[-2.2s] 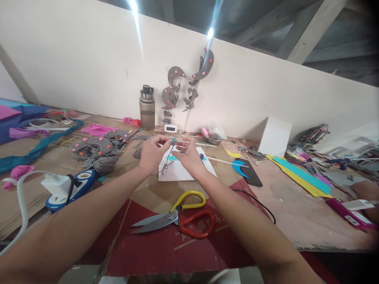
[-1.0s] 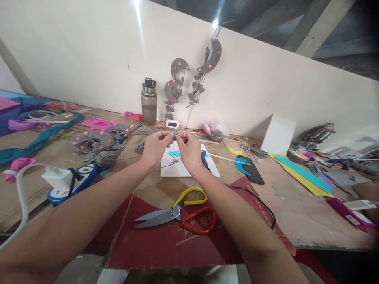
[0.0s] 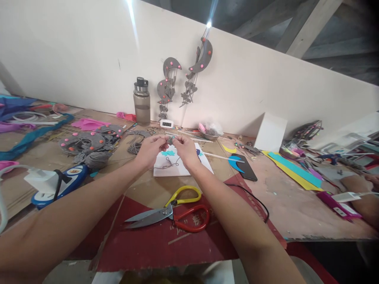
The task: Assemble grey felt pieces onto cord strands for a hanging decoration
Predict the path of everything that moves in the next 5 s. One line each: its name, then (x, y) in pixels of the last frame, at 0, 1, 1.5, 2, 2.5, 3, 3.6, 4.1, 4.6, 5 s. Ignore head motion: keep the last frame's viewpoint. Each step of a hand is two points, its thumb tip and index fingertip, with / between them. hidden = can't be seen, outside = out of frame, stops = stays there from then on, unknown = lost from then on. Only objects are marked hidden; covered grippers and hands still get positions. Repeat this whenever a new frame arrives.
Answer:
blue hot glue gun: (197, 152) (197, 152) (197, 152) (197, 152) (197, 152) (197, 152) (197, 152) (189, 153) (190, 144) (191, 136)
grey cord strand with small felt pieces: (171, 141) (167, 146) (169, 147) (167, 145) (168, 146) (171, 147) (158, 138) (158, 136) (160, 140) (162, 144)
left hand: (168, 141)/(170, 141) (164, 146)/(166, 145) (170, 147)/(171, 148) (170, 145)/(168, 145) (169, 145)/(169, 147) (170, 149)/(171, 150) (155, 136)/(157, 138) (155, 134)/(158, 134) (161, 138)/(160, 139) (164, 142)/(161, 143)
right hand: (173, 139)/(172, 143) (170, 147)/(168, 148) (171, 147)/(169, 148) (171, 148)/(171, 142) (173, 146)/(171, 142) (174, 145)/(172, 141) (169, 150)/(163, 152) (190, 155)/(196, 156) unknown

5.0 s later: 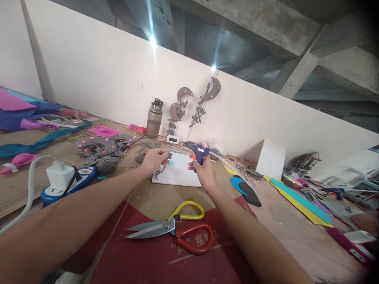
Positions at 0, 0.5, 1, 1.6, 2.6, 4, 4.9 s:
blue hot glue gun: (198, 151) (190, 157) (189, 159) (187, 160) (186, 160) (198, 169) (198, 169)
grey cord strand with small felt pieces: (169, 156) (169, 153) (171, 153) (171, 154) (171, 155) (175, 149) (177, 152)
left hand: (172, 154)/(169, 155) (171, 149)/(168, 152) (172, 150)/(170, 153) (172, 150)/(171, 153) (172, 151)/(171, 154) (174, 148)/(175, 150) (175, 153)/(175, 156)
right hand: (194, 161)/(196, 154) (187, 169)/(188, 163) (185, 169)/(187, 163) (186, 169)/(186, 160) (185, 170)/(186, 160) (176, 152)/(178, 151) (179, 153)/(180, 152)

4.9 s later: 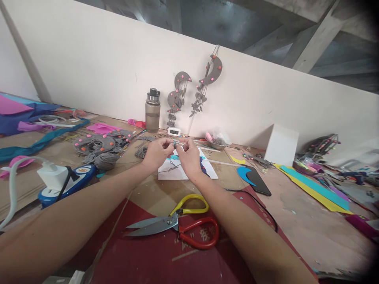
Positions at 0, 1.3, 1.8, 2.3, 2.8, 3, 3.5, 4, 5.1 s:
grey cord strand with small felt pieces: (176, 144) (164, 159) (164, 159) (166, 156) (167, 157) (167, 157) (168, 156) (176, 154) (176, 153)
left hand: (174, 146)/(175, 148) (164, 146)/(163, 147) (165, 149)/(162, 146) (168, 146)/(164, 146) (167, 143)/(166, 144) (170, 145)/(166, 144) (169, 150)/(170, 147) (176, 156)/(175, 153) (176, 152)/(175, 154)
right hand: (178, 145)/(179, 144) (167, 161)/(165, 158) (168, 161)/(167, 159) (172, 159)/(170, 158) (172, 159)/(170, 158) (172, 159)/(170, 158) (174, 158)/(172, 157) (179, 155)/(179, 155) (179, 153)/(177, 154)

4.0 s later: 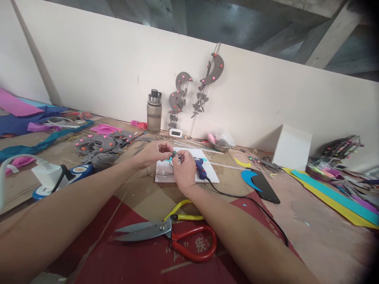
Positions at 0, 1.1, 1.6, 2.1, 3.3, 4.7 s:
blue hot glue gun: (198, 163) (198, 163) (198, 163) (192, 161) hidden (189, 154)
grey cord strand with small felt pieces: (174, 155) (173, 154) (171, 146) (172, 147) (170, 152) (170, 153)
left hand: (173, 157)/(173, 154) (174, 153)/(173, 155) (171, 145)/(170, 148) (170, 147)/(171, 146) (171, 152)/(168, 152) (171, 152)/(169, 153)
right hand: (177, 156)/(177, 156) (176, 154)/(176, 155) (180, 152)/(180, 148) (195, 165)/(199, 164) unknown

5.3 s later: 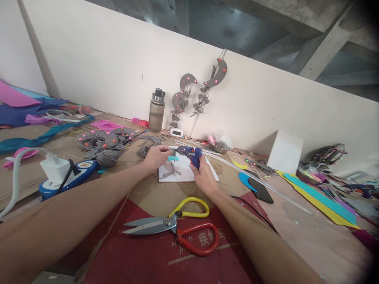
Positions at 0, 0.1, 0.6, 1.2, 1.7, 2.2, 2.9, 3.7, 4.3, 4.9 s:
blue hot glue gun: (192, 154) (192, 154) (202, 150) (199, 159) hidden hidden (197, 159) stops
grey cord strand with small felt pieces: (174, 152) (173, 152) (172, 150) (181, 151) (190, 156) (189, 159) (185, 162) (186, 158) (186, 157) (188, 160)
left hand: (173, 152)/(172, 153) (173, 152)/(172, 153) (173, 149)/(169, 149) (182, 151)/(179, 151) (189, 158)/(187, 157) (187, 154)/(185, 159) (187, 160)/(184, 160) (185, 161)/(183, 158) (182, 160)/(181, 157) (188, 165)/(185, 162)
right hand: (192, 165)/(194, 152) (193, 164)/(194, 152) (199, 160)/(198, 158) (198, 161)/(202, 159) (189, 161)/(192, 161) (194, 161)/(191, 161) (190, 164)/(189, 167) (194, 159)/(191, 164) (192, 160)/(192, 161) (194, 158)/(190, 167)

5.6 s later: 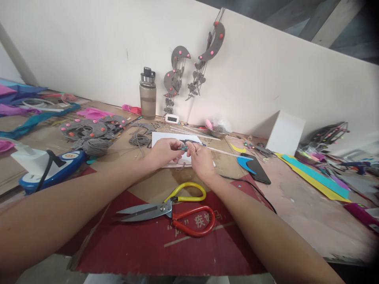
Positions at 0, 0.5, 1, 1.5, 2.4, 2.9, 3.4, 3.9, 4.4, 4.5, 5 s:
right hand: (187, 142)/(188, 157) (188, 141)/(188, 157) (187, 142)/(188, 157) (188, 143)/(186, 149) (188, 143)/(186, 149) (187, 143)/(185, 151) (185, 147)/(184, 146) (189, 144)/(188, 147) (185, 148)/(183, 148) (184, 148)/(182, 147) (187, 147)/(186, 146)

